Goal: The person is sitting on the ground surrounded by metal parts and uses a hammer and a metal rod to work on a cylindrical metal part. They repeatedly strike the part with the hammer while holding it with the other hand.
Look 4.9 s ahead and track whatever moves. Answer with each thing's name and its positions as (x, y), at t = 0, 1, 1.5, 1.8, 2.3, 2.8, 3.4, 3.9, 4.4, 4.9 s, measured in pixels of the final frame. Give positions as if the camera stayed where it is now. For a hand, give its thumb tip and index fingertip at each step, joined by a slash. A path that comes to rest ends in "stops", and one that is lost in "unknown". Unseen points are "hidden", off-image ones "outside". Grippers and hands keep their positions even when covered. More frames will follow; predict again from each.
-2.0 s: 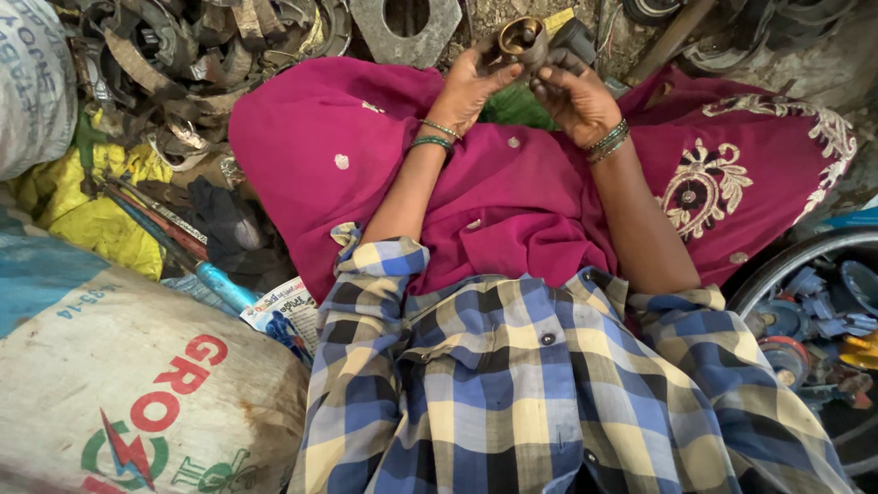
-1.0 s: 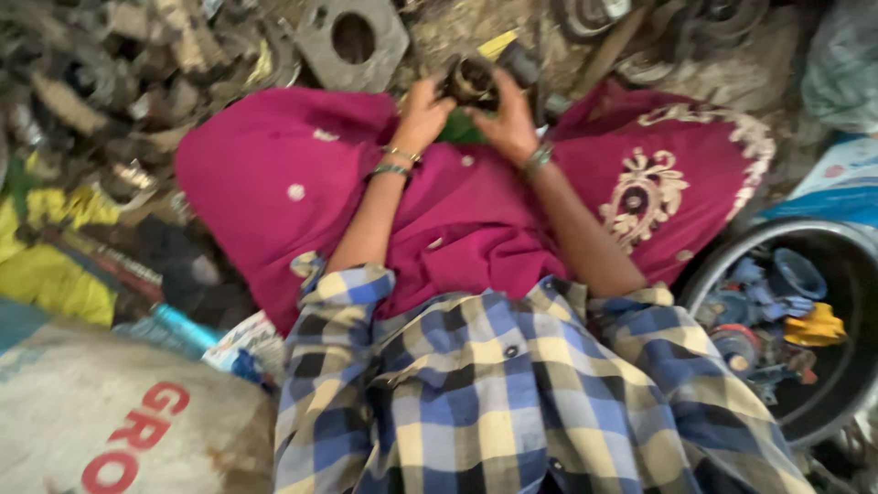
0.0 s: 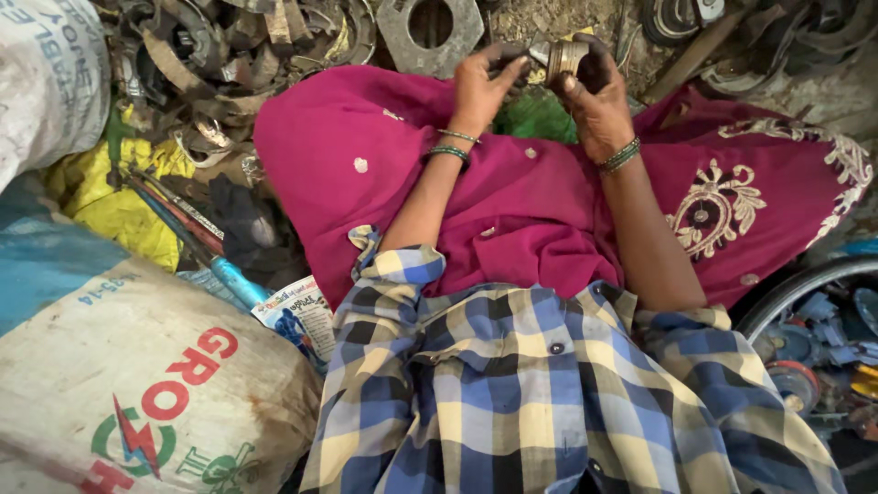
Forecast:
grooved cylindrical metal piston: (569, 63) (595, 67) (582, 55) (584, 51) (575, 53) (561, 53) (557, 40) stops
left hand: (530, 48)/(531, 40) outside outside (563, 82)/outside (565, 78)/(572, 19) (567, 65)/(566, 25) (555, 52)/(561, 18) (557, 39)/(558, 9) (558, 44)/(560, 5) (556, 39)/(562, 14)
right hand: (558, 74)/(576, 24) (607, 44)/(616, 23) (594, 48)/(601, 16) (616, 43)/(595, 38) (613, 40)/(582, 40) (598, 49)/(578, 41) (570, 56)/(574, 27) (558, 73)/(582, 24) (550, 79)/(582, 31) (551, 74)/(592, 20)

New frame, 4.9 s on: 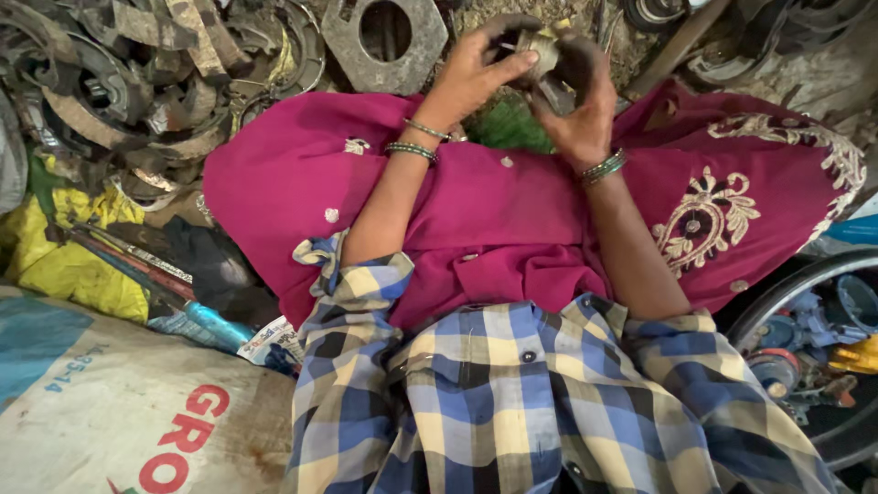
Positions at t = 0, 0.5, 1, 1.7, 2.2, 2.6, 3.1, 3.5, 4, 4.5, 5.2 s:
grooved cylindrical metal piston: (535, 54) (527, 9) (530, 23) outside outside outside outside (504, 12) outside (495, 9) (493, 8)
long thin metal rod tool: (603, 48) (603, 48) (578, 73) (556, 202) (477, 184) (484, 177) (482, 188) (517, 175) (506, 188) stops
left hand: (533, 58)/(537, 24) (531, 46)/outside (535, 61)/outside (503, 17)/outside (492, 28)/outside (488, 24)/outside (492, 34)/outside (522, 60)/outside (505, 49)/outside (503, 54)/outside (512, 57)/outside
right hand: (529, 92)/(573, 34) (599, 69)/(622, 48) (572, 82)/(591, 53) (596, 180)/(608, 137) (571, 206)/(574, 170) (573, 204)/(578, 167) (578, 216)/(584, 179) (598, 202)/(603, 164) (594, 222)/(602, 186) (586, 224)/(593, 187) (583, 219)/(590, 183)

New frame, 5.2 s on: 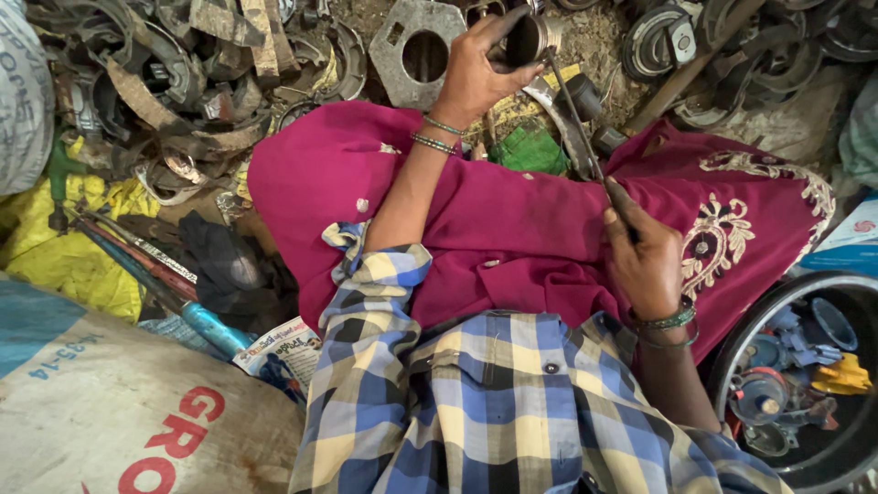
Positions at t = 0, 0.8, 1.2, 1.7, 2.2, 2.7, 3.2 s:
grooved cylindrical metal piston: (532, 37) (551, 42) (548, 43) (545, 41) (546, 46) (550, 51) (553, 56)
long thin metal rod tool: (584, 141) (620, 122) (600, 127) (584, 142) (586, 146) (596, 144) (606, 141)
left hand: (545, 78)/(531, 12) (546, 81)/(535, 8) (543, 80)/(545, 19) (543, 74)/(538, 9) (545, 84)/(541, 17) (549, 87)/(543, 17) (545, 92)/(551, 30)
right hand: (609, 212)/(615, 181) (628, 205)/(624, 170) (609, 199)/(616, 162) (600, 201)/(602, 171) (602, 204)/(603, 168) (614, 207)/(612, 168) (625, 201)/(628, 164)

